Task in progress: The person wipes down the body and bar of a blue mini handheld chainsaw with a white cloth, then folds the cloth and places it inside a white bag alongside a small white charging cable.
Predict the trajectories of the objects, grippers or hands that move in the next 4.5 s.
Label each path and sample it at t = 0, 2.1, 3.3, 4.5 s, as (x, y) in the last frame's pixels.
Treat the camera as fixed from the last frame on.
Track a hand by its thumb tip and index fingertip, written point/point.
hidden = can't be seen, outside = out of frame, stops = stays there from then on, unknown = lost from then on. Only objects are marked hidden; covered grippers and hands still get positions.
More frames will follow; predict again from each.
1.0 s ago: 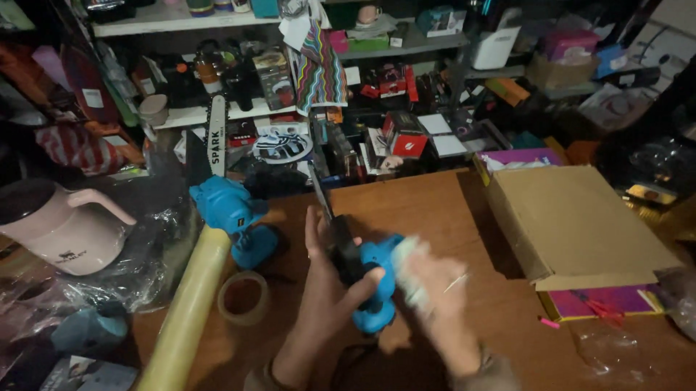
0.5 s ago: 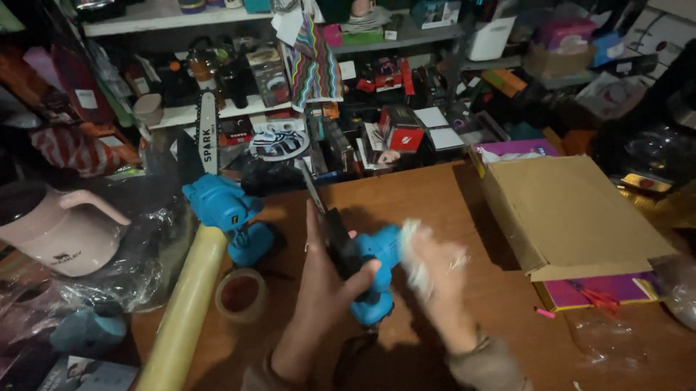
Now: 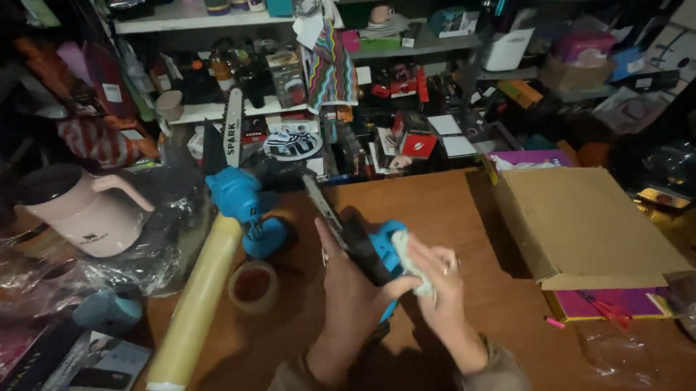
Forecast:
crumpled white cloth: (411, 263) (433, 258) (408, 264) (482, 173)
left hand: (421, 278)/(362, 232) (387, 282)/(381, 241) (384, 287)/(374, 261) (374, 291)/(395, 244)
right hand: (410, 283)/(408, 251) (446, 251)/(427, 263) (404, 289)/(389, 285) (445, 212)/(429, 211)

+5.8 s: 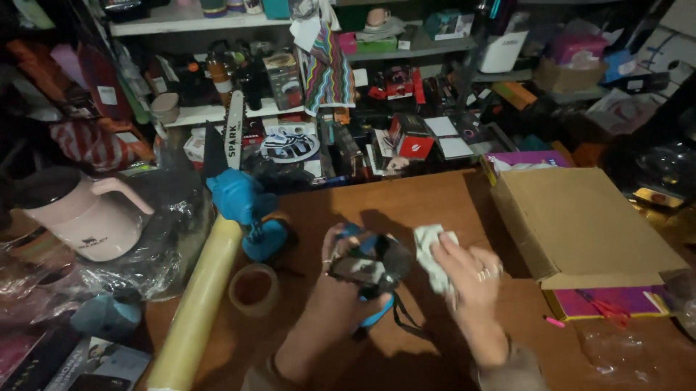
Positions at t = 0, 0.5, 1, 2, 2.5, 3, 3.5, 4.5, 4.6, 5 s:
blue mini chainsaw: (372, 269) (361, 263) (360, 272) (361, 281) (361, 281) (363, 277) (364, 270) (375, 268) (379, 276) (386, 277)
crumpled white cloth: (435, 255) (391, 288) (390, 309) (407, 307) (416, 289) (405, 278) (390, 308) (394, 326) (389, 342) (413, 332)
left hand: (384, 298)/(383, 268) (372, 293)/(385, 263) (360, 288)/(376, 249) (372, 294)/(382, 262) (371, 287)/(380, 268) (374, 300)/(391, 265) (341, 233)/(339, 254) (381, 280)/(369, 242) (384, 284)/(379, 251) (392, 292)/(399, 269)
right hand: (433, 266)/(427, 270) (394, 308)/(390, 292) (391, 304)/(382, 310) (407, 326)/(408, 324) (410, 298)/(415, 299) (402, 278)/(394, 276) (372, 343)/(371, 338) (391, 320)/(383, 314) (386, 386)/(385, 365) (404, 351)/(394, 351)

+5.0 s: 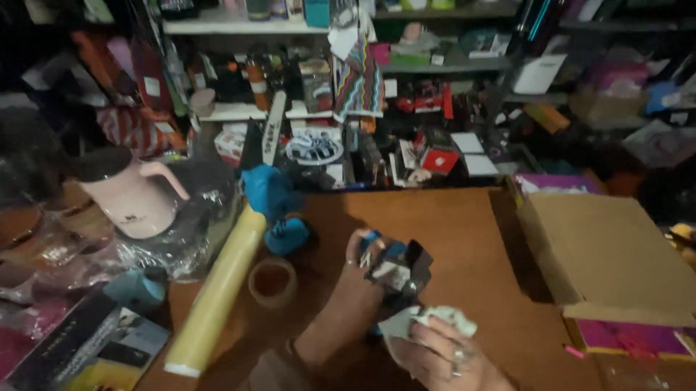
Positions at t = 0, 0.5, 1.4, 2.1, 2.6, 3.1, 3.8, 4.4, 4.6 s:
blue mini chainsaw: (396, 275) (395, 279) (390, 249) (385, 235) (385, 237) (383, 239) (389, 236) stops
crumpled white cloth: (419, 329) (435, 342) (390, 260) (452, 349) (384, 294) (365, 353) (482, 279) (554, 301) (558, 312)
roll of clear tape: (272, 282) (272, 282) (272, 282) (272, 282) (272, 282) (272, 282) (283, 302) (476, 337) (485, 325)
left hand: (400, 288)/(409, 266) (384, 305)/(400, 252) (375, 300)/(365, 257) (381, 260)/(355, 234) (394, 247)/(360, 197) (387, 242)/(361, 197) (307, 322)/(300, 311) (462, 356)/(462, 347) (468, 350)/(482, 324)
right hand: (408, 347)/(399, 346) (416, 350)/(410, 349) (389, 290)/(385, 268) (466, 382)/(447, 343) (394, 311)/(380, 288) (386, 346)/(372, 327) (466, 294)/(472, 277) (511, 288)/(513, 287) (526, 292)/(523, 283)

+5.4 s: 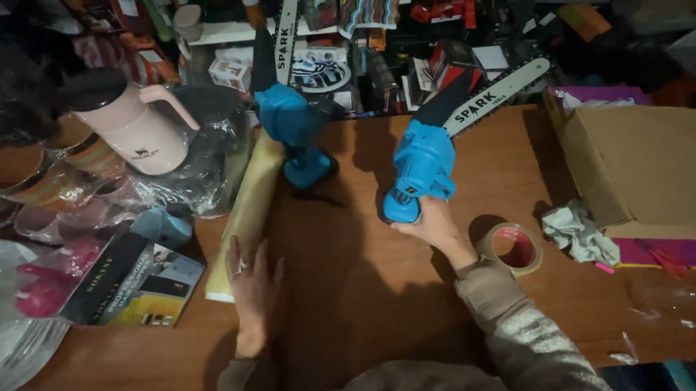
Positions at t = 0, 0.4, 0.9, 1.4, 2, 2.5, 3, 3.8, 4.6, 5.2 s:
blue mini chainsaw: (424, 157) (390, 221) (273, 186) (260, 190) stops
roll of clear tape: (511, 250) (511, 250) (511, 250) (511, 250) (511, 250) (523, 247) (422, 288) (443, 277) stops
flat cardboard box: (636, 168) (636, 168) (636, 168) (636, 168) (636, 168) (671, 132) (419, 175) (426, 168) (414, 144) (421, 147)
pink LOVE spiral notebook: hidden hidden hidden hidden hidden outside outside (638, 176) (680, 177) (620, 121)
left hand: (283, 259)/(265, 239) (296, 264)/(284, 246) (287, 260)/(270, 235) (287, 270)/(275, 248) (432, 313)/(421, 276) (513, 282)/(508, 267) (420, 328)/(408, 299) (431, 230)/(425, 200) (439, 192)/(427, 166) (431, 194)/(420, 171)
right hand: (396, 225)/(407, 191) (372, 267)/(378, 236) (308, 205)/(283, 198) (344, 262)/(353, 206) (599, 228)/(660, 195) (624, 227)/(680, 175) (476, 251)/(456, 209) (628, 207)/(673, 187) (657, 191)/(674, 186) (654, 150)/(659, 123)

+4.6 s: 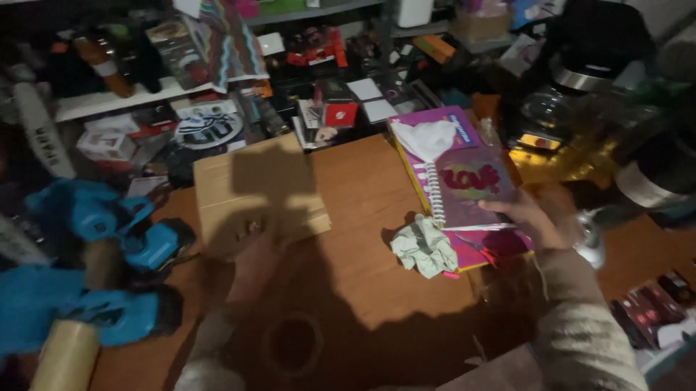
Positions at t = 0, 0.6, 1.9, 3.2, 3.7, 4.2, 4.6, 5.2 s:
pink LOVE spiral notebook: (474, 188) (396, 159) (248, 203) stops
small white bag: (425, 137) (425, 137) (377, 208) (370, 299) (378, 301) (363, 293) (337, 268) (329, 258)
coiled white charging cable: hidden hidden hidden hidden hidden hidden (400, 274) (380, 284)
thin bundled white cable: hidden hidden hidden hidden hidden hidden (381, 284) (364, 289)
left hand: (293, 241)/(277, 216) (275, 249)/(262, 227) (309, 305)/(290, 288) (373, 339)/(365, 325) (339, 314)/(337, 298) (315, 311)/(311, 303) (310, 290)/(297, 270) (372, 314)/(361, 275)
right hand: (467, 201)/(484, 190) (433, 178)/(440, 149) (402, 211)/(395, 194) (385, 301)/(384, 302) (380, 284)/(383, 283) (372, 290)/(379, 287) (388, 271)/(390, 261) (368, 301)/(370, 280)

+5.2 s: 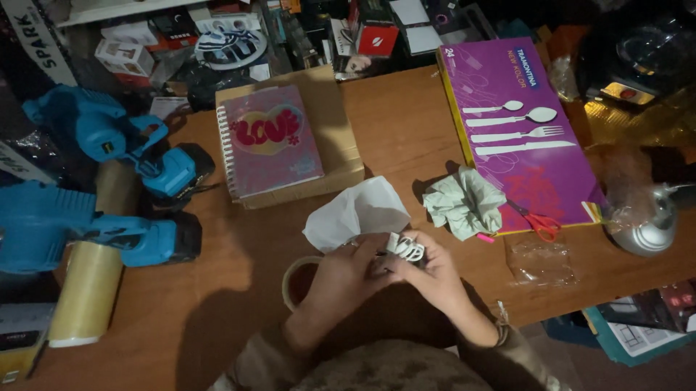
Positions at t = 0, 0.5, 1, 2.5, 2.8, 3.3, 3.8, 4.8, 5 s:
coiled white charging cable: (408, 249) (402, 252) (410, 255) (398, 258) (407, 259) (395, 247) (448, 213) hidden hidden
thin bundled white cable: (389, 252) (362, 248) (357, 243) (374, 249) (365, 247) (379, 243) (427, 238) hidden hidden
left hand: (395, 280)/(388, 238) (358, 252)/(366, 247) (354, 246)/(364, 242) (380, 277)/(384, 262) (367, 266)/(376, 269) (383, 271)/(372, 249) (374, 257)/(365, 228) (352, 252)/(357, 210) (351, 269)/(356, 223)
right hand: (392, 264)/(396, 243) (405, 253)/(397, 249) (406, 249)/(396, 247) (386, 271)/(389, 245) (409, 249)/(390, 240) (391, 258)/(385, 227) (438, 218)/(440, 197) (371, 238)/(364, 220) (378, 242)/(369, 227)

